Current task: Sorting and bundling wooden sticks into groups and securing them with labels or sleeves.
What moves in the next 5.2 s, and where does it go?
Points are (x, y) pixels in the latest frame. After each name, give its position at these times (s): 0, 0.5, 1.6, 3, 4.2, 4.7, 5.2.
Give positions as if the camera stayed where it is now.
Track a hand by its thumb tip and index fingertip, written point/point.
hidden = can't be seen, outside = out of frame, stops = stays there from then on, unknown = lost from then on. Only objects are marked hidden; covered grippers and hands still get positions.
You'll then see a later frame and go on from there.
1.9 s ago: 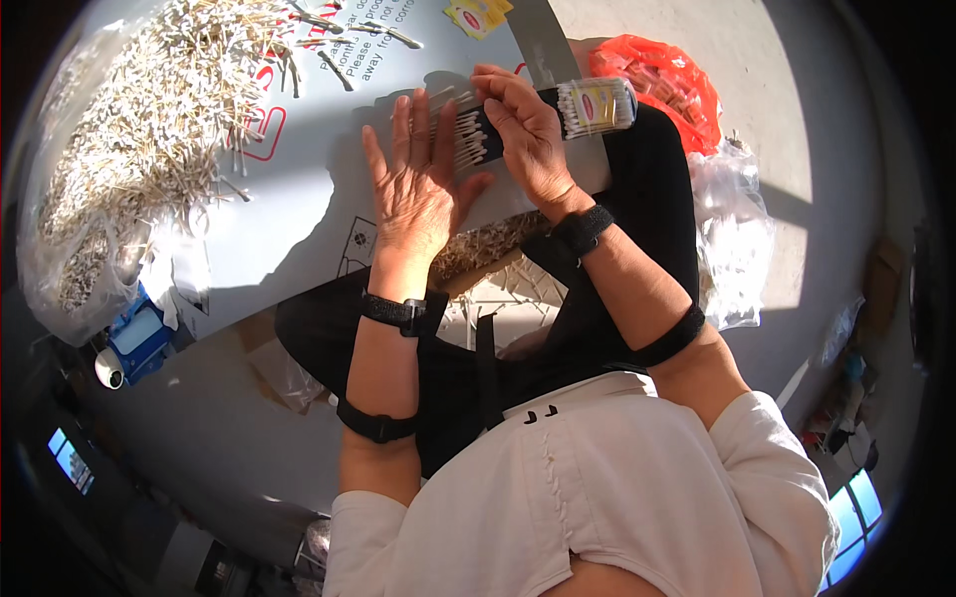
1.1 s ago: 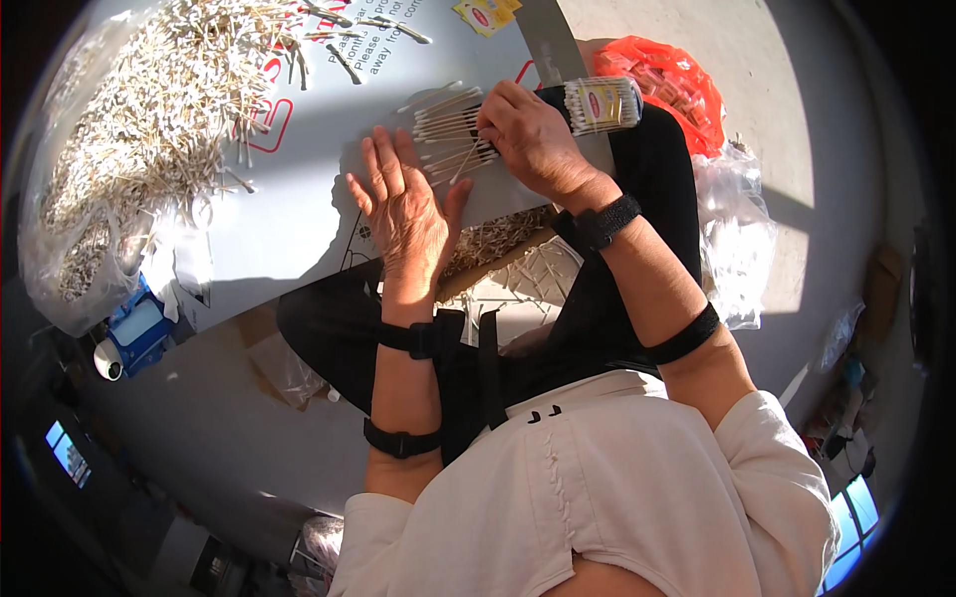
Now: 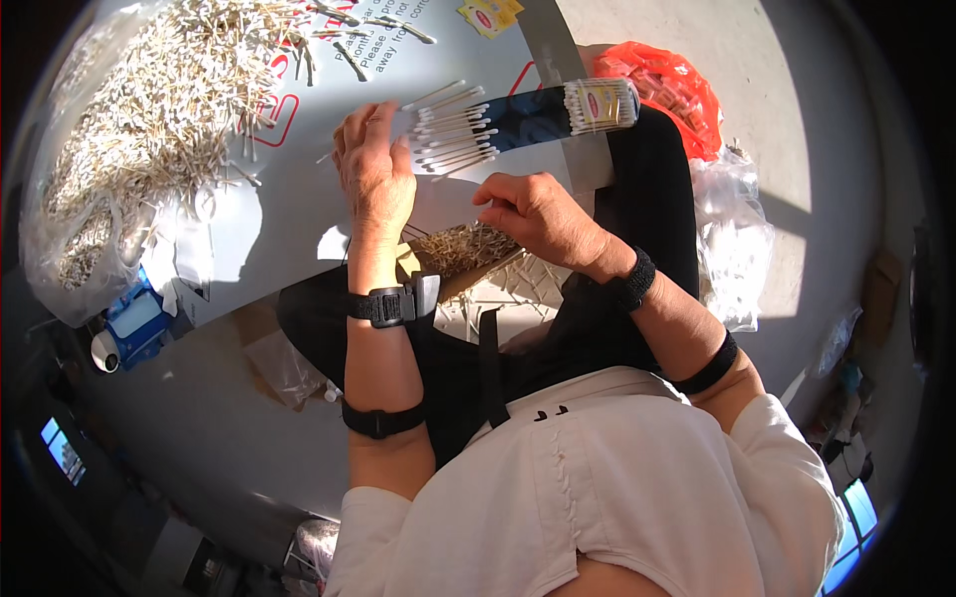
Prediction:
bunch of wooden cotton swabs: (453, 134) (457, 132) (461, 132) (460, 131) (465, 128) stops
left hand: (405, 139)/(395, 103) (437, 113)/(440, 96) (376, 102)/(368, 100) (400, 103)/(400, 75) (499, 174)/(453, 106) (502, 174)/(452, 106) unknown
right hand: (487, 215)/(480, 196) (485, 165)/(479, 149) (526, 84)/(509, 66) (492, 76)/(481, 55) (507, 143)/(501, 137) (504, 137)/(498, 129) (506, 125)/(500, 117)

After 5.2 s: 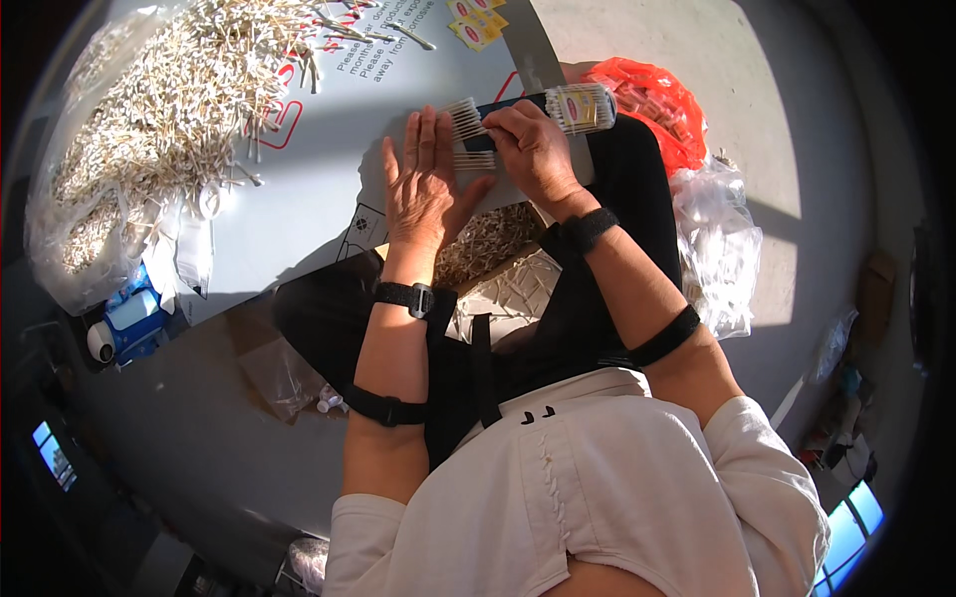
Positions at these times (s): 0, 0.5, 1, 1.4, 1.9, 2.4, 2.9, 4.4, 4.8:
bunch of wooden cotton swabs: (462, 137) (461, 137) (462, 138) (464, 138) (465, 142) (466, 147) (464, 143) (511, 129) (509, 127)
pair of wooden cotton swabs: hidden hidden hidden (456, 105) (458, 107) (431, 86) stops
right hand: (494, 131)/(488, 124) (488, 139)/(487, 131) (485, 133)/(481, 125) (482, 114)/(479, 106) (473, 107)/(473, 100) (489, 105)/(481, 90) (488, 110)/(483, 83) (531, 146)/(512, 90) (538, 129)/(523, 88)

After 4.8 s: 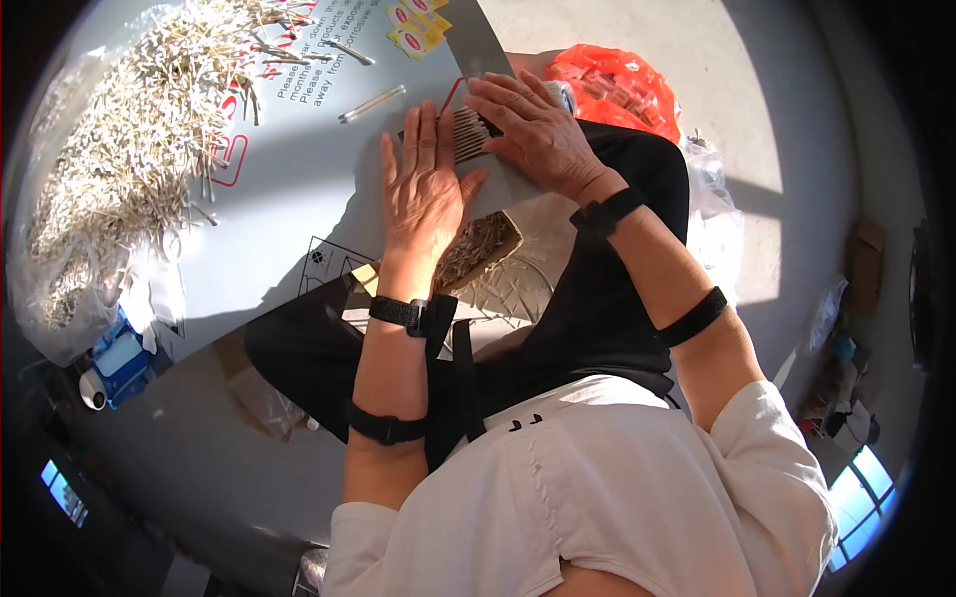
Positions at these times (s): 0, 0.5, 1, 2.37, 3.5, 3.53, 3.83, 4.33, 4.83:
bunch of wooden cotton swabs: (462, 136) (476, 130) (491, 125) hidden hidden hidden hidden hidden hidden
handful of wooden cotton swabs: hidden hidden hidden hidden (242, 151) (238, 156) (245, 166) (365, 133) (361, 139)
pair of wooden cotton swabs: (372, 103) (372, 103) (372, 103) (372, 103) (390, 153) (386, 155) (390, 168) (394, 178) (394, 178)
right hand: (494, 133)/(473, 92) (523, 110)/(509, 76) (521, 111)/(506, 81) (552, 79)/(535, 66) (408, 155)/(409, 147) (408, 155)/(409, 146) (408, 168)/(410, 158) (410, 144)/(407, 102) (402, 128)/(373, 96)

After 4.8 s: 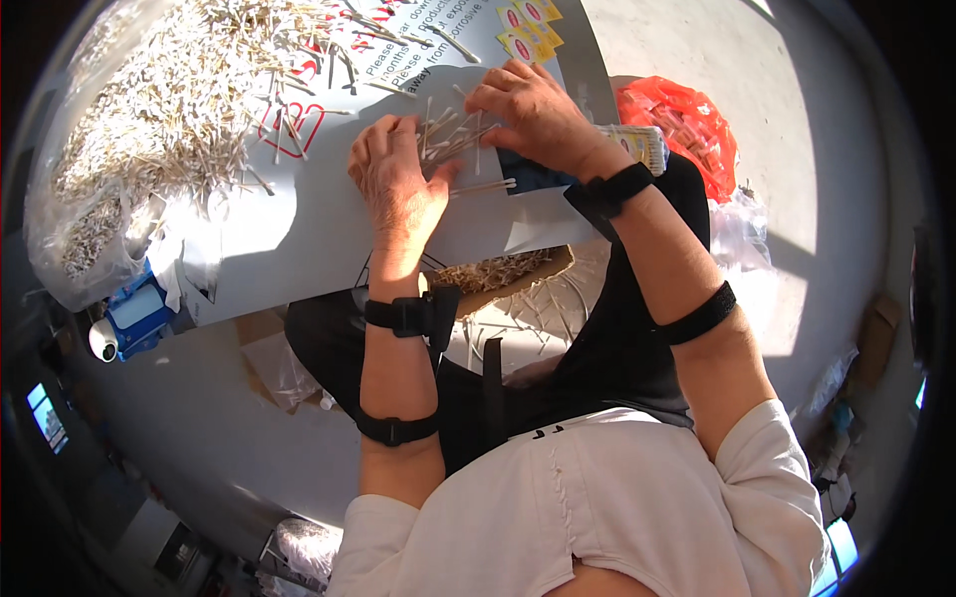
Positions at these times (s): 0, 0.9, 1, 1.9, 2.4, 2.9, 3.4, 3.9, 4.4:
handful of wooden cotton swabs: (447, 139) (454, 166) (455, 167) (463, 175) (471, 175) (461, 174) (467, 177) (476, 175) (482, 178)
left hand: (446, 166)/(421, 123) (382, 147)/(383, 124) (389, 170)/(386, 140) (425, 144)/(421, 139) (452, 118)/(445, 114) (351, 104)/(355, 107) (446, 209)/(436, 174) (447, 190)/(446, 186) (436, 202)/(443, 197)
right hand: (489, 136)/(467, 98) (488, 167)/(490, 150) (493, 160)/(495, 141) (501, 160)/(506, 154) (504, 170)/(506, 162) (504, 163)/(505, 147) (524, 174)/(522, 142) (528, 159)/(530, 153) (537, 153)/(538, 151)

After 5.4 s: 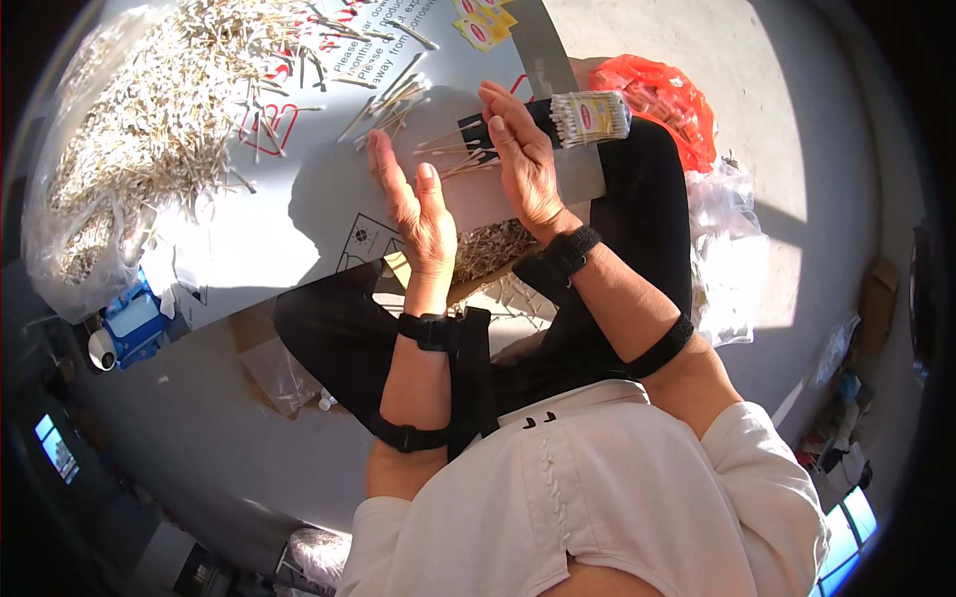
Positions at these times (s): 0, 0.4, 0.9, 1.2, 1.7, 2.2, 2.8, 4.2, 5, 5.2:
left hand: (442, 162)/(389, 129) (434, 163)/(424, 145) (432, 150)/(420, 152) (433, 156)/(424, 152) (428, 139)/(440, 122) (439, 158)/(438, 136) (445, 140)/(435, 108) (411, 133)/(408, 124) (411, 163)/(404, 142) (417, 133)/(412, 129)
right hand: (491, 119)/(479, 93) (485, 137)/(479, 117) (477, 165)/(477, 159) (475, 168)/(478, 162) (478, 150)/(480, 144) (488, 129)/(490, 108) (481, 108)/(470, 80) (491, 115)/(482, 99) (503, 105)/(484, 90) (498, 106)/(480, 89)

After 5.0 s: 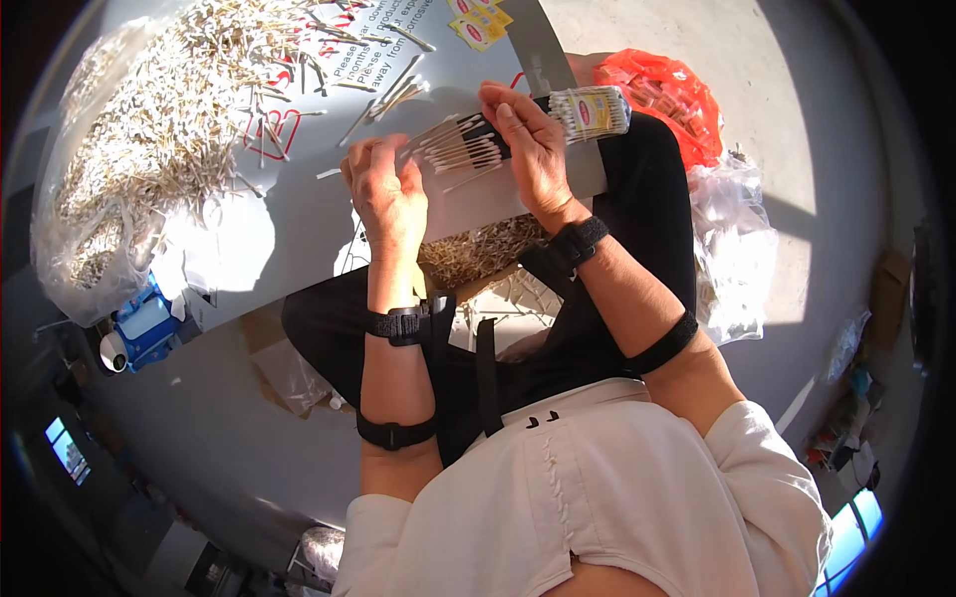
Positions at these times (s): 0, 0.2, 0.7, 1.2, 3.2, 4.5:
left hand: (414, 164)/(407, 143) (420, 134)/(415, 130) (426, 135)/(429, 129) (409, 130)/(401, 99) (451, 159)/(449, 151) (443, 164)/(448, 151)

